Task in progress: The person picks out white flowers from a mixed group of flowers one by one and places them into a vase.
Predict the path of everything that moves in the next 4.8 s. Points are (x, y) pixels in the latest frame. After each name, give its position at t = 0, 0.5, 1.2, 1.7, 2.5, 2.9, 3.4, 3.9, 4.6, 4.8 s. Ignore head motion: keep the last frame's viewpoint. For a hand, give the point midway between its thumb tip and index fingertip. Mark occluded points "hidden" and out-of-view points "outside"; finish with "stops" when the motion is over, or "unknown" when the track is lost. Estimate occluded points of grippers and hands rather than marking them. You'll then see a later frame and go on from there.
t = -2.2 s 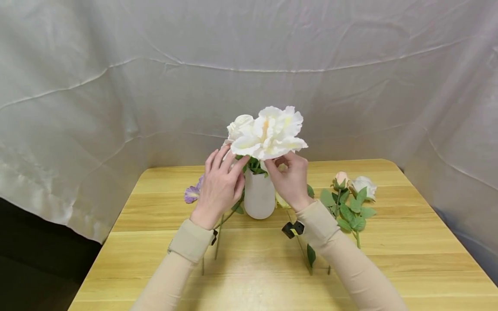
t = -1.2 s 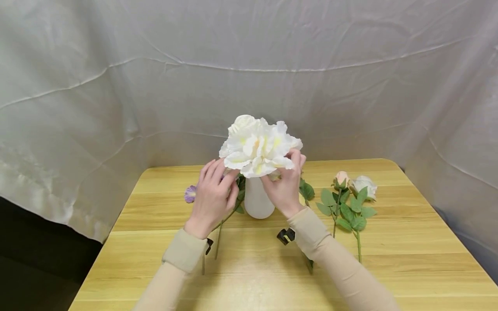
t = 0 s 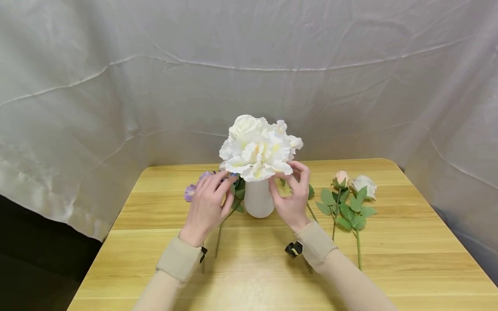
left hand: (235, 183) (236, 189) (246, 202) (279, 216) (330, 227) (330, 231) stops
right hand: (273, 177) (284, 184) (298, 193) (326, 198) (371, 220) (362, 233) (355, 235) (360, 231) (362, 224) (360, 224)

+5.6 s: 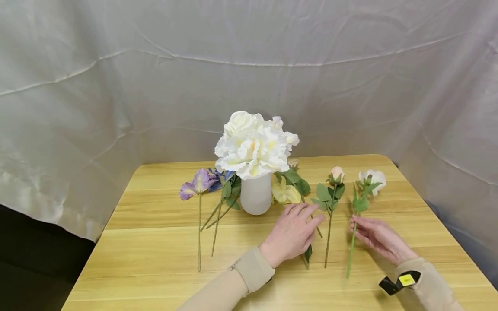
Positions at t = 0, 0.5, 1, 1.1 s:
white rose with long leafy stem: (360, 206) (364, 189) (352, 172) (350, 168)
left hand: (321, 223) (306, 206) (284, 185) (279, 181)
right hand: (354, 220) (349, 209) (332, 199) (330, 194)

